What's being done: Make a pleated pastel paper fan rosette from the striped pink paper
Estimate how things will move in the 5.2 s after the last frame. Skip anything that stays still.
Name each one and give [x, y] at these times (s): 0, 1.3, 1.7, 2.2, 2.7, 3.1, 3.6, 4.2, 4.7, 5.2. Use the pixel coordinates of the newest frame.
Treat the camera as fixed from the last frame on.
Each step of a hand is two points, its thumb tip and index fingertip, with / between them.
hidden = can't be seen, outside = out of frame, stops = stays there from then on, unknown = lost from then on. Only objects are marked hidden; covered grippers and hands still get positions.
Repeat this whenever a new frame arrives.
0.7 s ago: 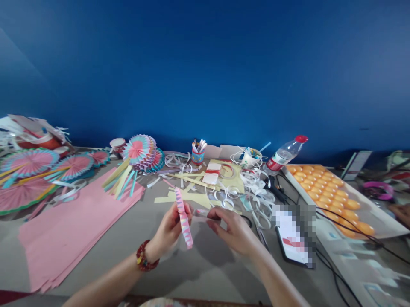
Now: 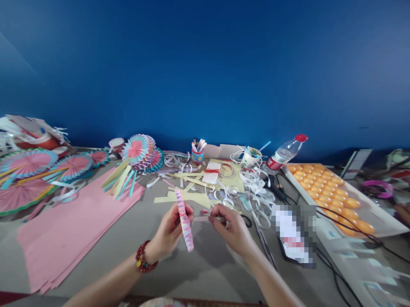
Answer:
pleated pastel striped paper fan: [184, 220] [167, 208] [177, 217] [186, 222] [192, 233] [193, 238] stops
thin white tape roll: [207, 215] [215, 207] [210, 222] [210, 221] [208, 214] [210, 220] [211, 221] [202, 227] [202, 225] [203, 222]
left hand: [190, 218]/[190, 214] [178, 204]/[173, 201] [188, 211]/[183, 208] [195, 216]/[193, 213] [204, 229]/[201, 226] [199, 219]/[208, 228] stops
right hand: [213, 217]/[214, 222] [216, 218]/[216, 221] [210, 216]/[209, 216] [221, 209]/[221, 214] [200, 223]/[199, 201] [208, 210]/[207, 187] [213, 211]/[213, 190] [207, 224]/[210, 231] [205, 220]/[208, 226] [206, 218]/[208, 222]

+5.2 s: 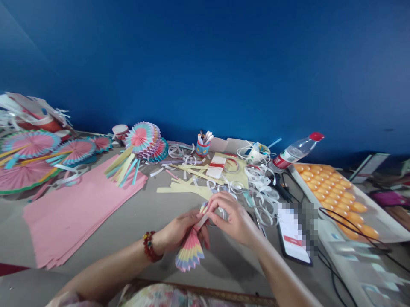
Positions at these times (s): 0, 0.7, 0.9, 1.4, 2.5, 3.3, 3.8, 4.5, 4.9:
pleated pastel striped paper fan: [195, 231] [195, 231] [195, 231] [195, 231] [199, 230] [196, 228] [197, 227] [193, 216] [194, 219]
left hand: [204, 212]/[210, 222] [203, 211]/[207, 222] [203, 211]/[208, 222] [204, 216]/[207, 225] [208, 222]/[209, 230] [206, 220]/[206, 230] [207, 219]/[207, 226] [200, 211]/[200, 217] [199, 214]/[198, 222]
right hand: [211, 211]/[213, 216] [211, 210]/[210, 215] [211, 210]/[210, 215] [209, 212]/[208, 214] [216, 209]/[218, 199] [212, 209]/[217, 190] [212, 204]/[219, 184] [209, 213]/[203, 209] [203, 215]/[196, 212]

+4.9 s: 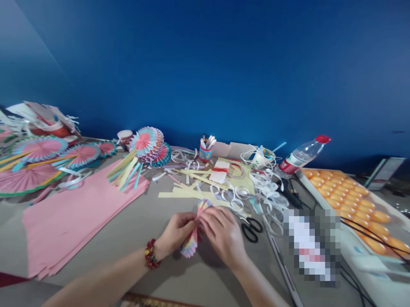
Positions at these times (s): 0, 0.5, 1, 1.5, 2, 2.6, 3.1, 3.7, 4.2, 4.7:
left hand: [202, 220]/[201, 230] [200, 223]/[199, 235] [199, 223]/[197, 236] [198, 222]/[193, 235] [198, 222]/[193, 236] [199, 222]/[194, 236] [200, 223]/[200, 236] stops

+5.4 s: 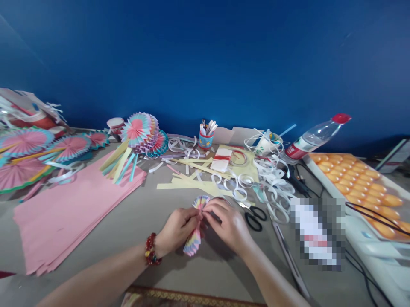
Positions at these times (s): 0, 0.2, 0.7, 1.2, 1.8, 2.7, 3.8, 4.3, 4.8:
right hand: [207, 212]/[204, 215] [207, 213]/[204, 214] [208, 212]/[204, 215] [208, 214]/[202, 214] [212, 215]/[207, 219] stops

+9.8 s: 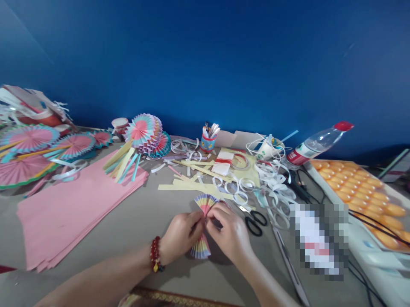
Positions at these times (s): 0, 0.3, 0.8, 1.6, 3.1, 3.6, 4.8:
pleated pastel striped paper fan: [204, 223] [204, 224] [204, 223] [204, 223] [205, 214] [207, 207] [209, 207]
left hand: [201, 221]/[201, 230] [201, 221]/[200, 229] [202, 221]/[201, 229] [201, 220]/[199, 230] [206, 208]/[204, 215] [204, 204]/[203, 205] [207, 204]/[205, 206]
right hand: [213, 219]/[211, 225] [213, 218]/[209, 221] [211, 219]/[208, 220] [213, 218]/[211, 225] [238, 221]/[238, 211] [234, 227]/[227, 223] [239, 219]/[232, 215]

